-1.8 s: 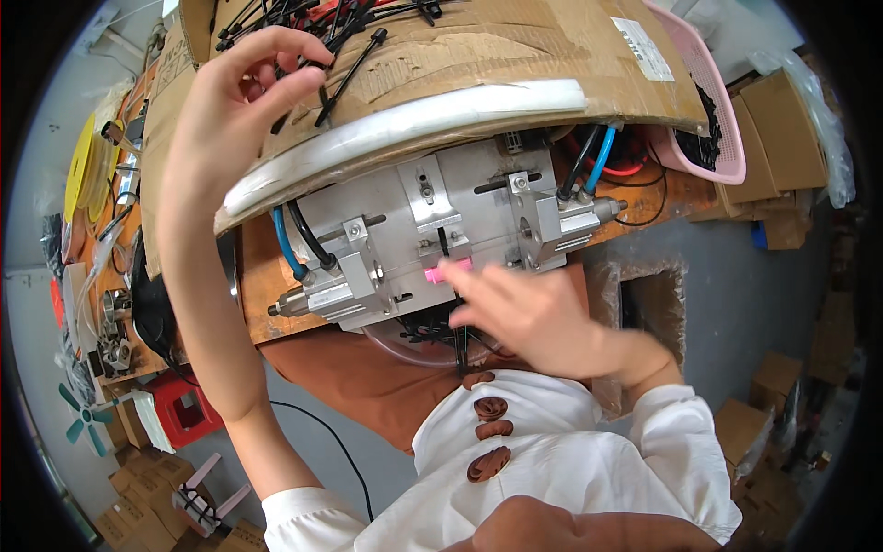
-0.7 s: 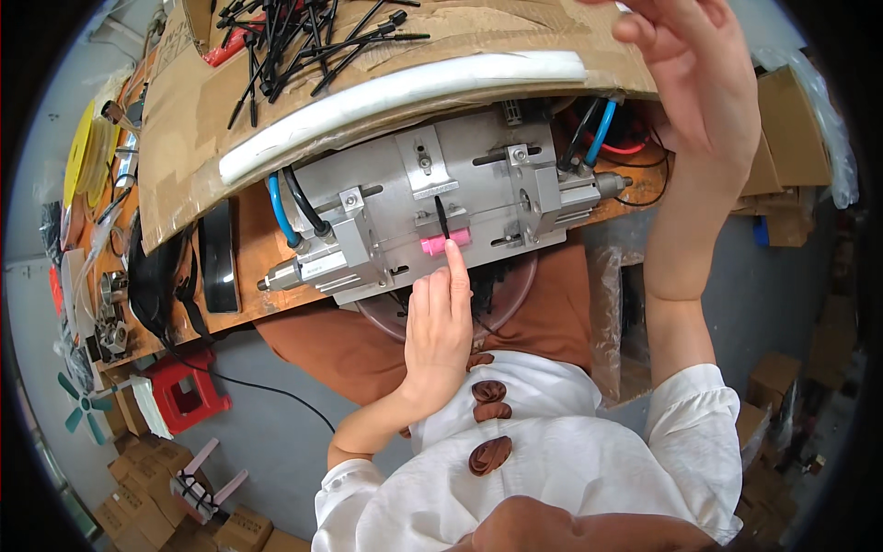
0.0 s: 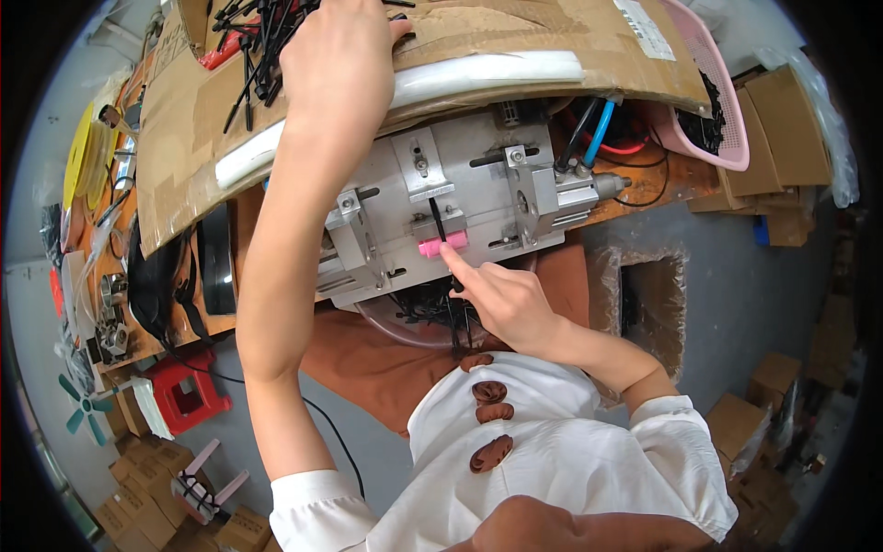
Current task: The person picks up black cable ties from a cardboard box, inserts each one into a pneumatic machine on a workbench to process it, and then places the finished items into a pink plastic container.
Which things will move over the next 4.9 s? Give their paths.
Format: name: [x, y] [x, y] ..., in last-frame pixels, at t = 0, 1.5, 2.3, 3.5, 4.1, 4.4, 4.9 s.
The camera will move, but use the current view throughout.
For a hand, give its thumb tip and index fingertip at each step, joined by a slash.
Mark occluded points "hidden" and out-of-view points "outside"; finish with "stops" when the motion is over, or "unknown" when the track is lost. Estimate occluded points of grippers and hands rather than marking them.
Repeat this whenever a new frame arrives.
black cable tie: [439, 225] [445, 242] hidden hidden hidden hidden hidden
black cable tie: hidden [370, 52] [443, 220] hidden hidden hidden hidden
short black plastic piece: hidden hidden hidden hidden [402, 21] [684, 62] hidden
left hand: [382, 27]/[355, 16] [300, 94]/[311, 82] [459, 290]/[451, 240] [361, 300]/[330, 245] [262, 80]/[247, 50] [362, 20]/[339, 8] [266, 52]/[286, 33]
right hand: [463, 296]/[444, 247] [615, 32]/[615, 18] [626, 14]/outside outside [433, 21]/[437, 8] [684, 68]/[690, 60] [607, 2]/outside

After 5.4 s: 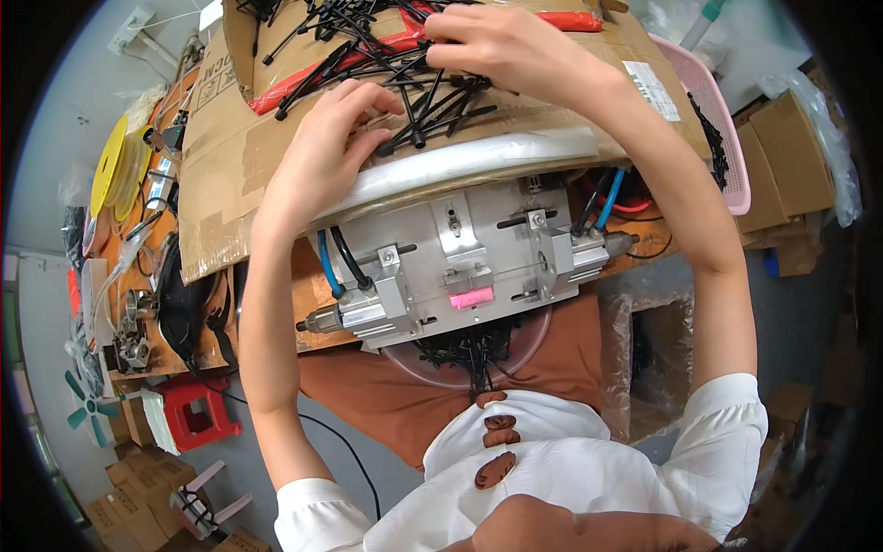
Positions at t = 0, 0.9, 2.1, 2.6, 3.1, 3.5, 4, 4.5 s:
black cable tie: hidden hidden [612, 187] [625, 164] [648, 129] [760, 181] hidden hidden
black cable tie: hidden hidden hidden hidden [312, 79] [312, 79] [329, 82] [347, 84]
left hand: [371, 129]/[385, 108] [268, 84]/[296, 82] [537, 413]/[562, 377] [414, 319]/[416, 277] [350, 156]/[350, 141] [699, 128]/[715, 110] [306, 117]/[306, 92] [322, 145]/[319, 119]
right hand: [459, 59]/[444, 53] outside [614, 248]/[615, 222] [620, 237]/[620, 218] [642, 212]/[636, 199] [746, 226]/[743, 211] [473, 63]/[466, 58] [490, 40]/[482, 32]

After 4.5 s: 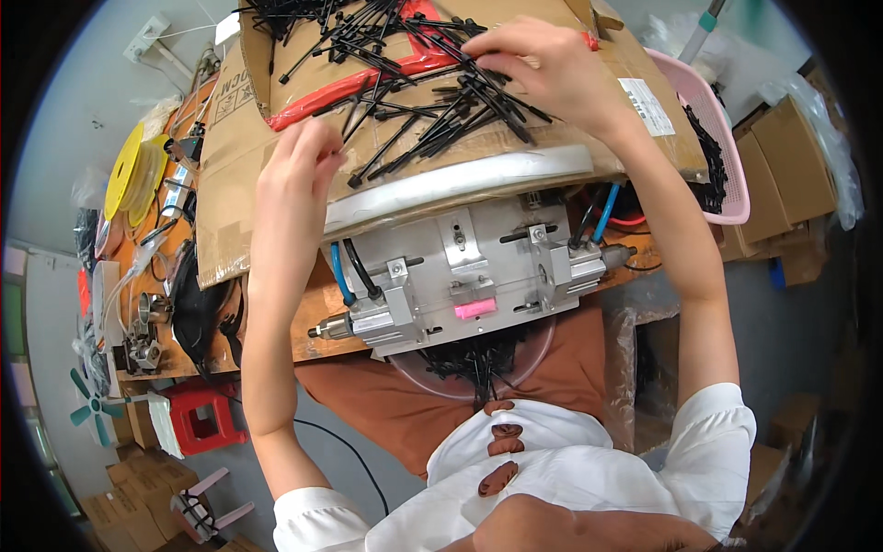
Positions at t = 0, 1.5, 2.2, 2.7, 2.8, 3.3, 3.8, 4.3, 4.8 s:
black cable tie: [384, 149] [373, 148] [332, 160] [328, 159] [330, 155] [328, 159] [322, 163] [458, 296] [472, 284]
left hand: [332, 164]/[330, 139] [326, 170]/[343, 144] [309, 214]/[316, 196] [309, 219]/[314, 203] [308, 220]/[314, 206] [310, 218]/[315, 203] [309, 226]/[313, 207] [466, 364]/[462, 314] [481, 348]/[479, 299]
right hand: [487, 64]/[479, 56] [493, 355]/[485, 310] [467, 90]/[450, 81] [480, 93]/[480, 87] [547, 76]/[549, 69] [693, 92]/[701, 88] [452, 65]/[470, 61] [657, 30]/[612, 14] [699, 164]/[676, 121]

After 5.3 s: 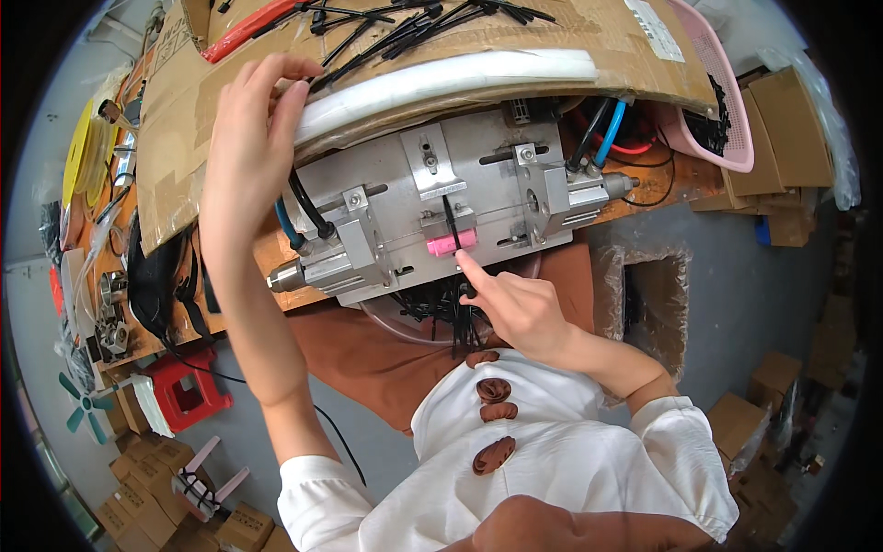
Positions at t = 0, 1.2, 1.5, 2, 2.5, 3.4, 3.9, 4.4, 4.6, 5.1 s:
black cable tie: [344, 46] [455, 215] hidden hidden hidden hidden hidden hidden hidden hidden
black cable tie: hidden [243, 111] [243, 111] [339, 168] [424, 223] hidden hidden hidden hidden hidden
black cable tie: hidden hidden [487, 231] [449, 222] hidden hidden hidden hidden hidden hidden
black cable tie: hidden hidden hidden hidden hidden hidden hidden [271, 64] [330, 110] [462, 228]
left hand: [285, 90]/[294, 70] [455, 296]/[459, 237] [303, 196]/[314, 154] [211, 159]/[219, 135] [445, 305]/[429, 252] [438, 305]/[418, 252] [310, 117]/[312, 58] [281, 121]/[277, 78] [396, 280]/[393, 217] [460, 297]/[462, 245]
right hand: [472, 299]/[462, 250] outside [492, 294]/[496, 246] [466, 282]/[449, 226] outside [478, 300]/[463, 250] [496, 181]/[467, 138] [435, 10]/outside outside [570, 174]/[571, 137]

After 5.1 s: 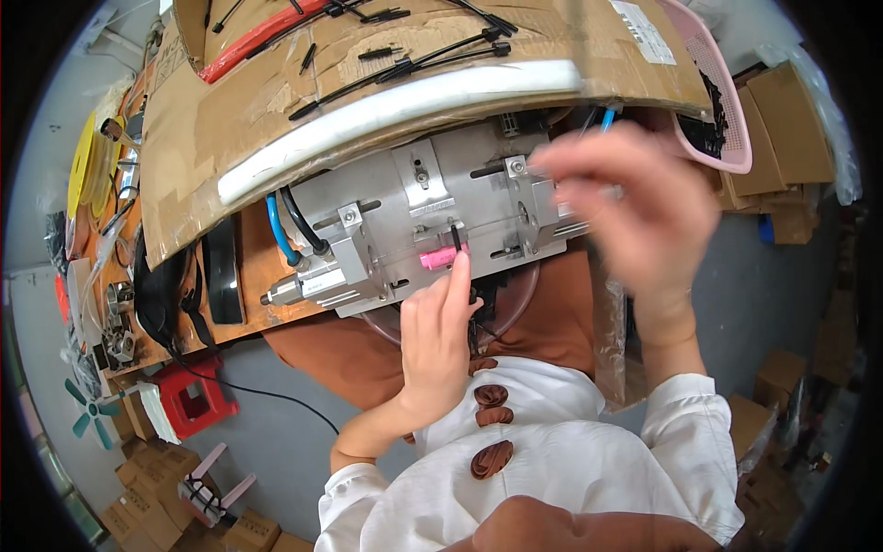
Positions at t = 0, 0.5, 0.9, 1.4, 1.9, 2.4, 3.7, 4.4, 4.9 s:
black cable tie: [352, 87] [352, 87] [318, 67] [287, 86] [445, 227] [450, 251] hidden hidden hidden
black cable tie: hidden hidden hidden hidden [653, 41] [483, 237] hidden hidden hidden
black cable tie: hidden hidden hidden hidden hidden hidden hidden [637, 13] [620, 81]
left hand: [455, 306]/[455, 255] [420, 164]/[439, 114] [293, 77]/[306, 58] [359, 162]/[328, 138] [465, 298]/[453, 247] [450, 315]/[431, 260] [319, 77]/[314, 68] [435, 316]/[433, 255] [445, 308]/[448, 247]
right hand: [557, 182]/[556, 144] [617, 181]/[627, 156] [732, 66]/[736, 53] [471, 19]/[457, 1] [652, 104]/[643, 71] [491, 301]/[487, 249] outside outside [598, 191]/[606, 150]

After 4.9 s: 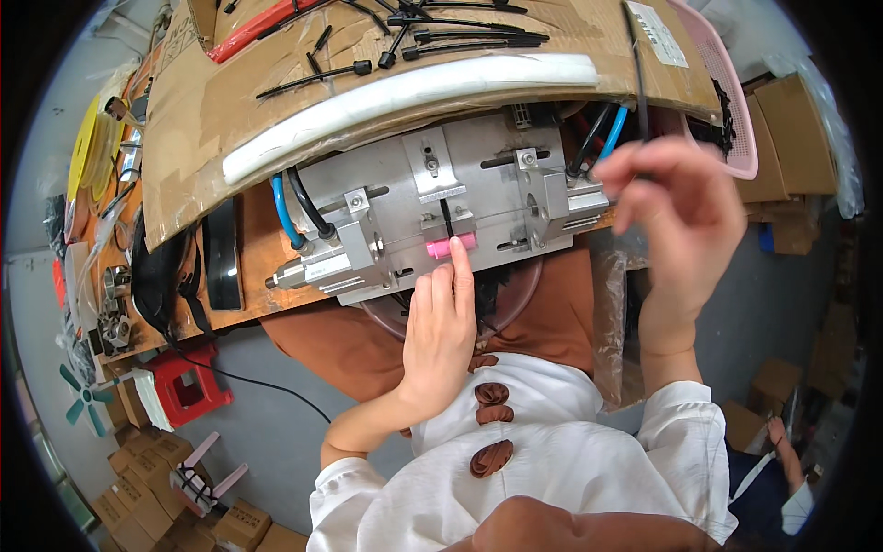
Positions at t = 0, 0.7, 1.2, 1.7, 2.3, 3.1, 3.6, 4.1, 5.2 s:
black cable tie: [639, 80] [456, 230] hidden hidden hidden hidden hidden hidden hidden
black cable tie: [315, 79] [328, 116] [453, 217] hidden hidden hidden hidden hidden hidden
black cable tie: hidden hidden hidden [458, 18] [321, 61] [451, 217] [464, 262] hidden hidden
black cable tie: hidden hidden [466, 30] [466, 30] [448, 39] [650, 26] [519, 217] [452, 220] hidden
black cable tie: hidden hidden hidden hidden hidden [395, 44] [395, 44] [396, 46] [464, 247]
black cable tie: hidden hidden hidden hidden hidden [440, 18] [440, 18] [440, 18] [510, 216]
left hand: [450, 299]/[457, 237] [375, 219]/[377, 176] [455, 300]/[462, 238] [388, 51]/[394, 36] [244, 81]/[281, 69] [466, 293]/[458, 243] [434, 240]/[444, 182] [340, 92]/[361, 69] [459, 303]/[448, 247]
right hand: [612, 186]/[623, 146] [481, 269]/[462, 219] outside [483, 297]/[469, 252] [467, 47]/[456, 9] [693, 70]/[662, 38] [513, 282]/[523, 224] [473, 297]/[460, 242] [511, 280]/[510, 238]

